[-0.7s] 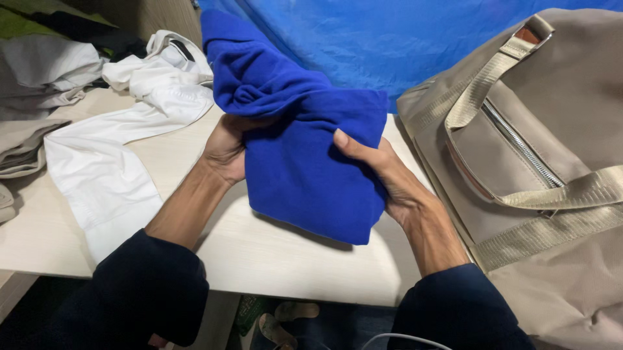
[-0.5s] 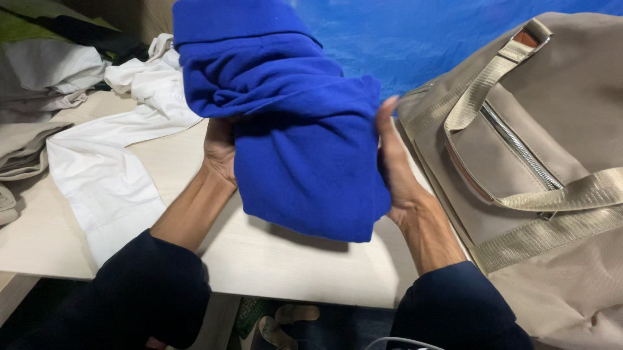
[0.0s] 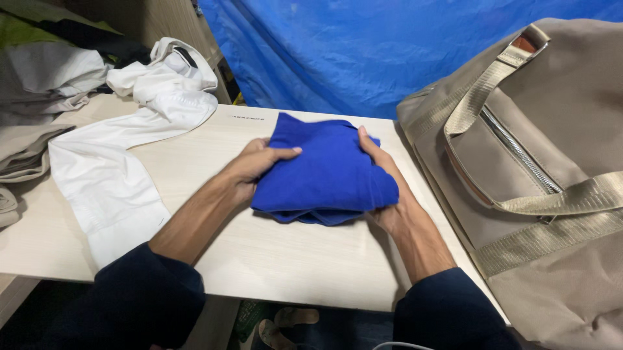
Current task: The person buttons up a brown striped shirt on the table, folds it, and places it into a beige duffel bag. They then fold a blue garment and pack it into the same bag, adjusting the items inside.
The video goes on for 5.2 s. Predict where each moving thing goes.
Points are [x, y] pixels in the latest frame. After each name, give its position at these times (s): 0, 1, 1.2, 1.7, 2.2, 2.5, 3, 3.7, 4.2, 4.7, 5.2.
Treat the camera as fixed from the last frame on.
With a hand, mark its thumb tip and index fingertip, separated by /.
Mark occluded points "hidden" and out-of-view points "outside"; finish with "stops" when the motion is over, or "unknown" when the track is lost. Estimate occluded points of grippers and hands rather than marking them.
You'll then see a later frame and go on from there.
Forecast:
blue garment: [323, 170] [327, 174] [328, 178] [322, 188] [319, 187] [319, 179] [337, 177] [384, 166] [427, 172] [426, 163] [403, 154]
beige duffel bag: [535, 173] [535, 173] [535, 173] [535, 173] [535, 173] [535, 173] [535, 173] [535, 173] [580, 178] [571, 180] [559, 194]
left hand: [296, 145]/[300, 149] [302, 168]/[278, 128] [306, 167]/[287, 114] [305, 178]/[299, 149] [304, 146]/[310, 143] [300, 132]/[298, 138] [318, 154]/[327, 158] [387, 106]/[404, 106] [424, 120]/[428, 112] [420, 133]/[421, 123] [381, 145]/[375, 133]
right hand: [374, 121]/[343, 142] [315, 185]/[348, 137] [337, 166]/[365, 134] [333, 179]/[356, 158] [332, 160]/[343, 153] [344, 151]/[348, 142] [360, 156]/[347, 158] [415, 144]/[399, 141] [452, 140]/[441, 127] [447, 135]/[455, 133] [409, 125]/[431, 108]

